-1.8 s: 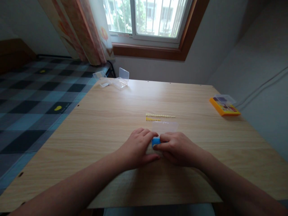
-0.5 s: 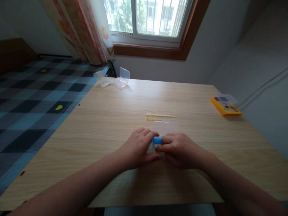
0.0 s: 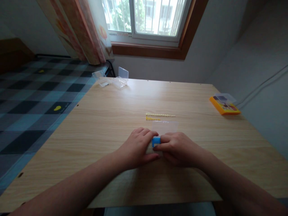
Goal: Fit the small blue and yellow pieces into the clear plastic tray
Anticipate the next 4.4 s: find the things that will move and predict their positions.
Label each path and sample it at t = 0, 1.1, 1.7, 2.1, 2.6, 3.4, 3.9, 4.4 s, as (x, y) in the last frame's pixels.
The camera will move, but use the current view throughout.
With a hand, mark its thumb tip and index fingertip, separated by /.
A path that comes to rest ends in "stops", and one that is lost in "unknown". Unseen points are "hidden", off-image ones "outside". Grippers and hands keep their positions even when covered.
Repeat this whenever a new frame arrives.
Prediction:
clear plastic box with blue pieces: (164, 141) (164, 144) (165, 142) (164, 143) (164, 143) (163, 141) (205, 126) (231, 108)
left hand: (158, 156)/(158, 139) (157, 155)/(157, 137) (155, 151)/(153, 129) (156, 157)/(158, 129) (157, 148)/(158, 135) (156, 145)/(156, 132) (136, 116)/(138, 110) (133, 111)/(134, 108)
right hand: (162, 151)/(159, 154) (179, 122)/(172, 111) (174, 134)/(167, 134) (173, 154)/(167, 145) (172, 153)/(165, 145) (172, 152)/(163, 140) (211, 135)/(208, 123) (233, 115)/(233, 106)

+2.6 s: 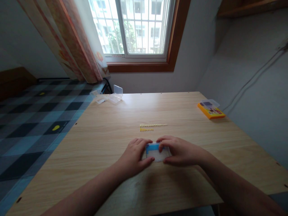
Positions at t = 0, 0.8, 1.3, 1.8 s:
clear plastic box with blue pieces: (158, 152) (157, 151) (195, 132) (219, 113)
left hand: (153, 158)/(153, 145) (151, 155)/(151, 142) (131, 129)/(133, 123) (128, 125)/(129, 121)
right hand: (166, 162)/(160, 155) (166, 161)/(157, 150) (202, 140)/(197, 129) (221, 118)/(220, 110)

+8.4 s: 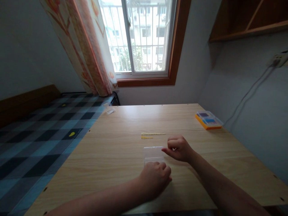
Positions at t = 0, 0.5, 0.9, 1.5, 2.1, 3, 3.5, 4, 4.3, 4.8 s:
small pale yellow piece: (142, 134) (142, 134) (142, 134) (142, 134) hidden hidden hidden (151, 163) stops
left hand: (170, 180)/(165, 178) (164, 181)/(153, 183) (133, 129)/(135, 131) (138, 135)/(143, 133) (137, 135)/(138, 136) (136, 136)/(137, 137) (149, 166)/(152, 165) (149, 166)/(150, 155) (151, 176)/(152, 155) (153, 181)/(155, 157)
right hand: (163, 148)/(175, 152) (169, 162)/(176, 164) (159, 172)/(158, 173) (158, 169)/(154, 171) (157, 175)/(151, 168) (157, 174)/(156, 170) (157, 172)/(157, 170) (158, 170)/(157, 170) (158, 170)/(157, 170) (157, 168)/(154, 168)

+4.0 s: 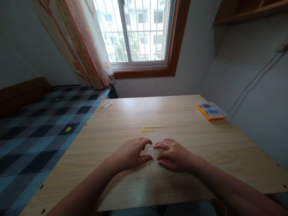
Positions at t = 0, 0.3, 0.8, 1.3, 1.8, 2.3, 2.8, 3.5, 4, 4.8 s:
left hand: (151, 159)/(151, 148) (153, 169)/(153, 148) (155, 174)/(156, 149) (155, 176)/(156, 149) (156, 176)/(157, 149) (157, 175)/(157, 149) (157, 175)/(157, 149) (157, 176)/(157, 149) (157, 174)/(156, 147) (137, 128)/(144, 126)

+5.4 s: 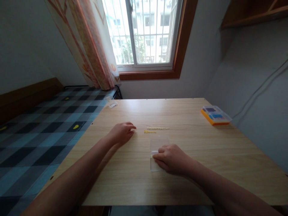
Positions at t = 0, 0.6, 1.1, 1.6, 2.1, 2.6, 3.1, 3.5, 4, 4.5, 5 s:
small pale yellow piece: (135, 130) (143, 143) (148, 152) (154, 163) (154, 163) (154, 163) (153, 159) stops
left hand: (133, 131)/(136, 131) (140, 141)/(141, 144) (150, 159)/(149, 165) (151, 159)/(154, 157) (154, 175)/(157, 148) (155, 177)/(158, 150) stops
right hand: (158, 160)/(161, 163) (158, 160)/(162, 163) (160, 160)/(163, 164) (163, 164)/(161, 167) (163, 163)/(164, 167) (159, 165)/(162, 167) (159, 163)/(160, 165) stops

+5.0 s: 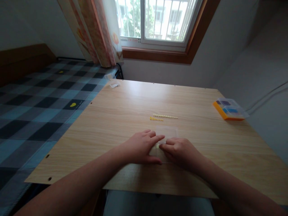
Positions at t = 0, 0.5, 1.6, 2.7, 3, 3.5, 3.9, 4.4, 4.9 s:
small pale yellow piece: (154, 115) (154, 115) (154, 115) (154, 115) (154, 115) (152, 111) (157, 109) (162, 152) (159, 154)
right hand: (164, 150)/(165, 152) (163, 150)/(165, 152) (165, 150)/(164, 151) (161, 111)/(159, 112) (154, 112)/(153, 113) (155, 110)/(152, 111) (160, 109)/(159, 111) (169, 153)/(169, 158) (164, 156)/(166, 161)

